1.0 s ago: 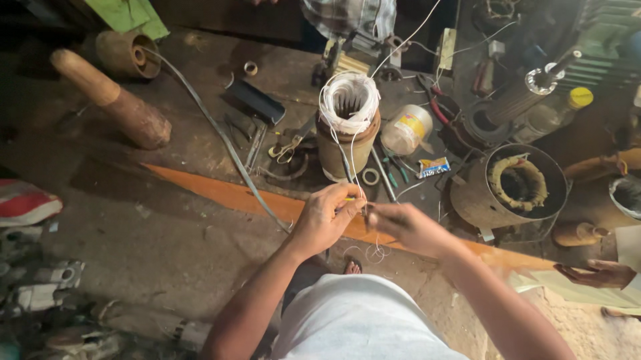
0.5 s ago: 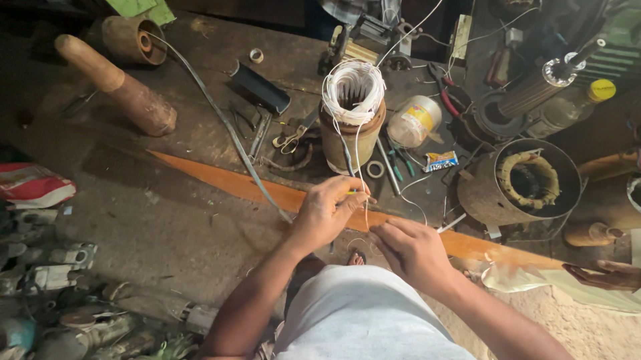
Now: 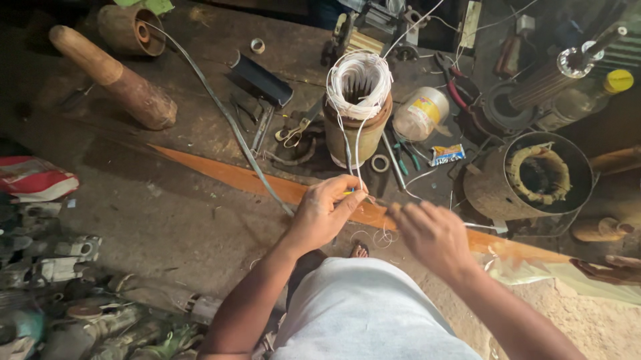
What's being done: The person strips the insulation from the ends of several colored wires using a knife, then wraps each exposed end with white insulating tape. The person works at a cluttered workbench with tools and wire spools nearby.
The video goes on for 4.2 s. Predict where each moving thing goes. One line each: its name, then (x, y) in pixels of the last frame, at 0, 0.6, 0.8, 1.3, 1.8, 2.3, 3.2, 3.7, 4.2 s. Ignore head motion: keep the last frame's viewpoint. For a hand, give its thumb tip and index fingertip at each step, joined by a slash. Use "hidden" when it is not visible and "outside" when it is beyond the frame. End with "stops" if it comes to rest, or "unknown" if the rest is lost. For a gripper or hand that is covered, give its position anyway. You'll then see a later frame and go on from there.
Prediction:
right hand: (402, 218)/(391, 203) (394, 218)/(395, 215) (380, 179)/(380, 177) (387, 182)/(387, 182) (371, 229)/(373, 227) (369, 202)/(363, 204) (367, 197)/(369, 184) (374, 191)/(366, 191) (397, 202)/(400, 182)

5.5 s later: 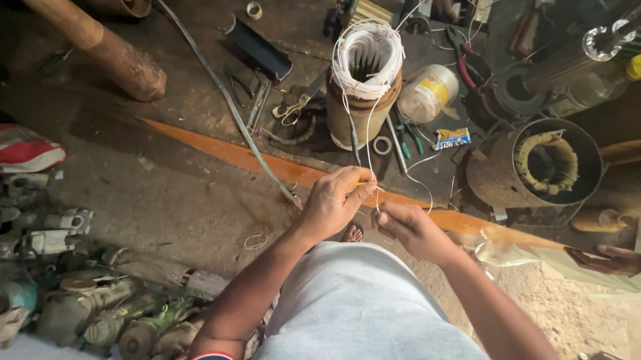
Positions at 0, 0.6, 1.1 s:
grey cable with colored wire ends: (360, 183) (348, 179) (341, 179)
left hand: (372, 186)/(368, 178) (336, 197)/(336, 171) (261, 175)/(259, 144)
right hand: (378, 220)/(379, 229) (445, 212)/(450, 194) (491, 206)/(530, 172)

